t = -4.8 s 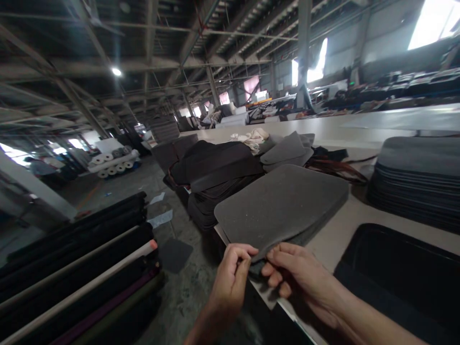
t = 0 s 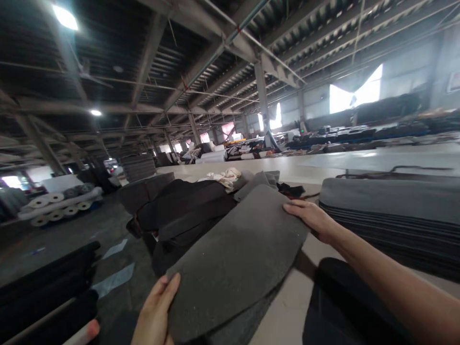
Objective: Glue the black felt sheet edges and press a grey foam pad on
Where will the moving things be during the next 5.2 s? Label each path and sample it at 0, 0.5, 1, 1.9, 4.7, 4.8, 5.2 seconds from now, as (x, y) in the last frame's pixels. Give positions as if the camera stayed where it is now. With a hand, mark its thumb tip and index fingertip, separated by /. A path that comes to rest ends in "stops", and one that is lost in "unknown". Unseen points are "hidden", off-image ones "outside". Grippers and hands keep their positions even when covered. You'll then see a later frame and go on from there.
grey foam pad: (239, 257) (317, 265) outside outside outside outside outside
left hand: (181, 273)/(176, 269) (228, 251)/(216, 236) (337, 278)/(319, 261) (328, 295)/(311, 285) (358, 311)/(352, 305) (391, 326)/(383, 305) (381, 319)/(363, 280)

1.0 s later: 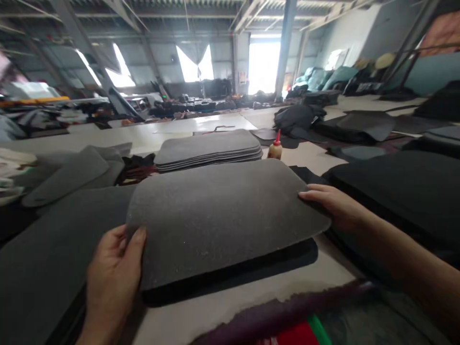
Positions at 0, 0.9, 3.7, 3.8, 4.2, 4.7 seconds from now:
grey foam pad: (224, 218) (224, 238) (235, 237) (226, 236) stops
left hand: (145, 232)/(137, 226) (154, 248)/(145, 249) (171, 242)/(171, 239) (193, 233)/(191, 223) (199, 230)/(192, 213) (200, 230)/(191, 212)
right hand: (298, 200)/(297, 201) (293, 222)/(304, 229) unknown

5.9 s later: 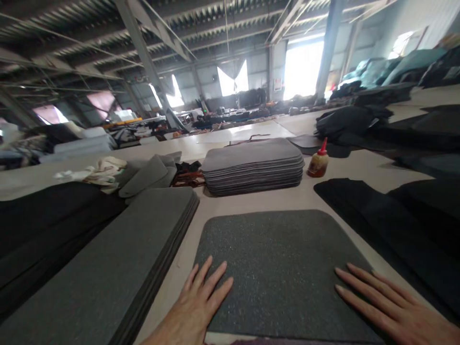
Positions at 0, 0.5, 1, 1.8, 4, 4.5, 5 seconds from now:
grey foam pad: (277, 266) (260, 192) (239, 97) (248, 146) (249, 152) stops
black felt sheet: (435, 206) hidden hidden hidden outside (366, 288) (301, 272)

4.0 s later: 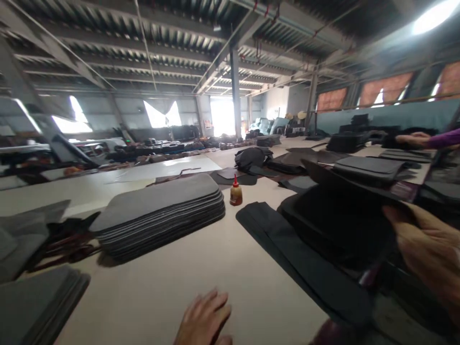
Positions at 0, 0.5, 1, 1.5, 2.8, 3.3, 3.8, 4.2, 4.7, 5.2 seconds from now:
black felt sheet: (363, 196) (266, 319) (224, 334) (185, 344) (193, 307) stops
glue bottle with red nozzle: (236, 194) (236, 194) (236, 194) (236, 194) (236, 194) (236, 195) (219, 218) (166, 298) outside outside
left hand: (221, 334)/(229, 309) (129, 343)/(167, 310) outside/(148, 331) outside unknown
right hand: (386, 210)/(381, 199) outside outside/(243, 320) (252, 336)/(242, 306) (237, 204)/(246, 193) (230, 196)/(234, 198) (217, 236)/(215, 217) (161, 311)/(168, 271) outside outside

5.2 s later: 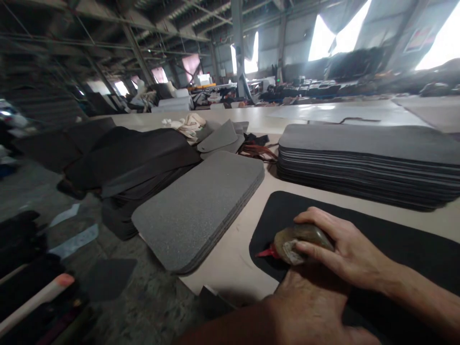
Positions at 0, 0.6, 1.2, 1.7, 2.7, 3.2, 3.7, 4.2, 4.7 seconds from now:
glue bottle with red nozzle: (298, 244) (297, 218) (303, 182) (351, 190) outside hidden hidden outside (340, 271)
left hand: outside/(373, 268) outside/(356, 271) outside/(355, 275) outside/(355, 275) (322, 258)/(309, 229) (323, 259)/(308, 226) (326, 260)/(308, 223) (307, 222)/(307, 213) (307, 220)/(310, 215)
right hand: (298, 242)/(296, 228) (295, 216)/(293, 206) (301, 177)/(305, 172) (348, 182)/(350, 175) outside outside unknown

